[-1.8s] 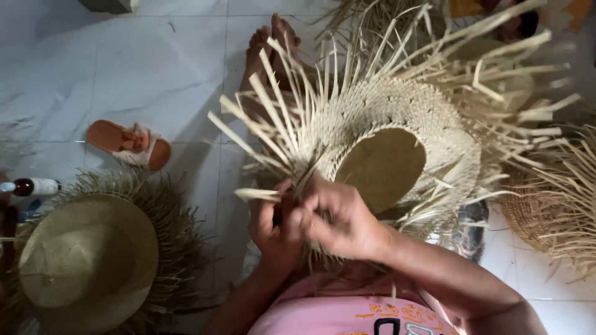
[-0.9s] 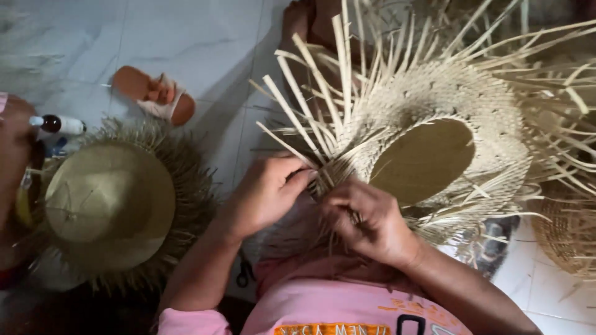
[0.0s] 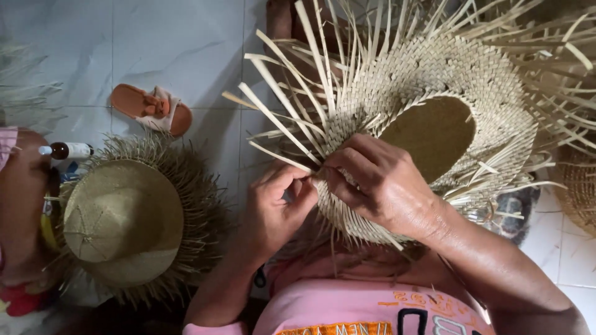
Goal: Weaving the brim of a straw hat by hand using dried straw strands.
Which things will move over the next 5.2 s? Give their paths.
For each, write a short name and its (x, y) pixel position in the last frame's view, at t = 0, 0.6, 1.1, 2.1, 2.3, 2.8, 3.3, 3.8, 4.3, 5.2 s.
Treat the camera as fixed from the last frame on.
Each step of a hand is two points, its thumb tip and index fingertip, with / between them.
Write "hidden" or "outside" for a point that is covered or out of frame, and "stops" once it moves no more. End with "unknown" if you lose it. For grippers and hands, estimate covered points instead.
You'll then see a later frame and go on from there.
partly woven straw hat with loose strands: (424, 136) (427, 134) (430, 127) (416, 123) stops
left hand: (315, 180)/(315, 181) (317, 170)/(319, 163) (307, 159)/(310, 152) (317, 134)/(317, 128) (315, 128)/(313, 121) (324, 126)/(325, 119) (318, 148)/(311, 143) (320, 147)/(318, 141) (319, 149)/(318, 147) (313, 139)/(313, 139)
right hand: (328, 168)/(332, 168) (356, 154)/(341, 148) (325, 191)/(318, 182) (322, 154)/(327, 140) (322, 151)/(330, 141) (323, 143)/(320, 136) (328, 138)/(329, 138) (327, 143)/(324, 136) (323, 143)/(326, 137) (320, 142)/(318, 138)

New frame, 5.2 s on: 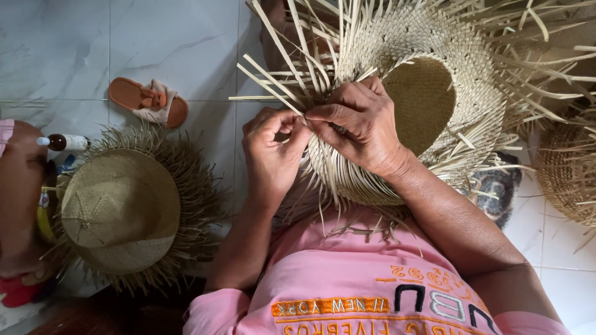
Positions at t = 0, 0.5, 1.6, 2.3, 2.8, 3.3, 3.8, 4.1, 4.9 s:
left hand: (304, 119)/(303, 119) (301, 126)/(307, 126) (312, 126)/(312, 116) (314, 120)/(315, 120) (311, 121)/(312, 121) (315, 124)/(319, 123) (322, 130)/(322, 128) (317, 127)/(320, 123) (315, 129)/(315, 123)
right hand: (311, 121)/(308, 117) (312, 116)/(312, 117) (317, 118)/(319, 113) (323, 108)/(326, 114) (315, 116)/(316, 111) (314, 121)/(319, 117) (323, 117)/(323, 122) (324, 128)/(322, 119) (324, 128)/(322, 118)

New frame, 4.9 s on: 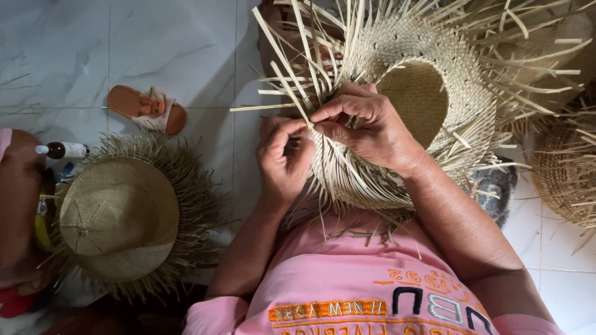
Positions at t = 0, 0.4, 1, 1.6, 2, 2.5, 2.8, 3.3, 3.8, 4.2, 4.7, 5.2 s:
right hand: (317, 132)/(315, 122) (317, 134)/(313, 126) (310, 130)/(311, 125) (311, 123)/(313, 121) (334, 113)/(335, 104) (319, 128)/(316, 124) (315, 125)/(321, 124) (314, 116)/(320, 123) (317, 109)/(324, 114) (432, 81)/(433, 62) (316, 118)/(314, 126) (303, 120)/(312, 115)

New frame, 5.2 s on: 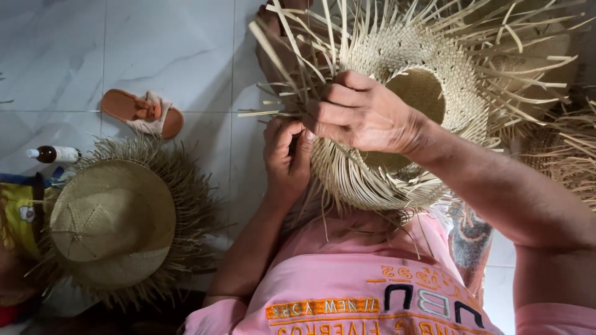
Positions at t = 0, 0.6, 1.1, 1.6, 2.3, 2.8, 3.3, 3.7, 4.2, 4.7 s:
partly woven straw hat with loose strands: (400, 114) (401, 115) (400, 113) (401, 113) (405, 114) (406, 114) (407, 113) (409, 113) (397, 116) (383, 120)
left hand: (310, 130)/(310, 128) (317, 138)/(310, 129) (317, 135)/(312, 131) (315, 139)/(316, 137) (311, 135)/(308, 131) (311, 133)/(305, 133) (309, 136)/(303, 138) (306, 152)/(303, 159) (287, 157)/(277, 143) (287, 160)/(294, 166)
right hand: (301, 121)/(310, 117) (320, 138)/(314, 130) (321, 134)/(317, 127) (318, 118)/(320, 120) (319, 135)/(317, 125) (317, 131)/(317, 130) (317, 133)/(317, 130) (318, 132)/(315, 130) (326, 151)/(323, 147) (309, 178)/(322, 164)

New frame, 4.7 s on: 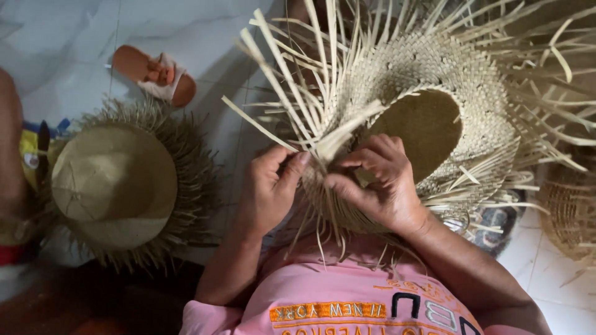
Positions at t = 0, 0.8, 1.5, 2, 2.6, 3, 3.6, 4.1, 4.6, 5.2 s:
partly woven straw hat with loose strands: (412, 132) (406, 127) (401, 127) (405, 126) (424, 130) (429, 128) (442, 140) (410, 128) (410, 127) (419, 130)
left hand: (305, 157)/(311, 164) (323, 154)/(313, 148) (312, 160)/(314, 148) (319, 139)/(316, 148) (312, 146)/(317, 141) (272, 196)/(260, 182) (424, 214)/(429, 197) (438, 209)/(434, 204) (436, 213)/(435, 207) (437, 218)/(438, 211)
right hand: (325, 179)/(339, 167) (346, 184)/(353, 180) (333, 179)/(329, 170) (377, 208)/(337, 183) (328, 215)/(334, 187) (335, 204)/(337, 181) (352, 200)/(356, 186) (356, 168)/(351, 173) (351, 172)/(347, 167) (343, 187)/(340, 179)

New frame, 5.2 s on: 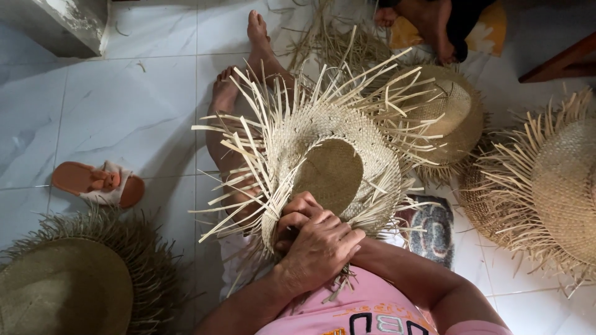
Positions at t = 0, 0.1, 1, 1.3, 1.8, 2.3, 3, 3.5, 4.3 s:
partly woven straw hat with loose strands: (330, 174) (329, 173) (316, 171) (317, 172) (317, 172) (316, 172) stops
left hand: (359, 241)/(357, 235) (358, 244)/(360, 237) (254, 200)/(244, 202) (252, 206)/(246, 205) (253, 209)/(255, 203) (248, 207)/(253, 207) (243, 203)/(255, 208) (256, 201)/(257, 203) (250, 205)/(256, 199)
right hand: (284, 237)/(279, 231) (277, 244)/(279, 233) (311, 225)/(289, 216) (299, 231)/(285, 216) (291, 235)/(281, 217) (295, 231)/(283, 214) (256, 198)/(259, 196) (263, 182)/(266, 183) (250, 207)/(249, 200)

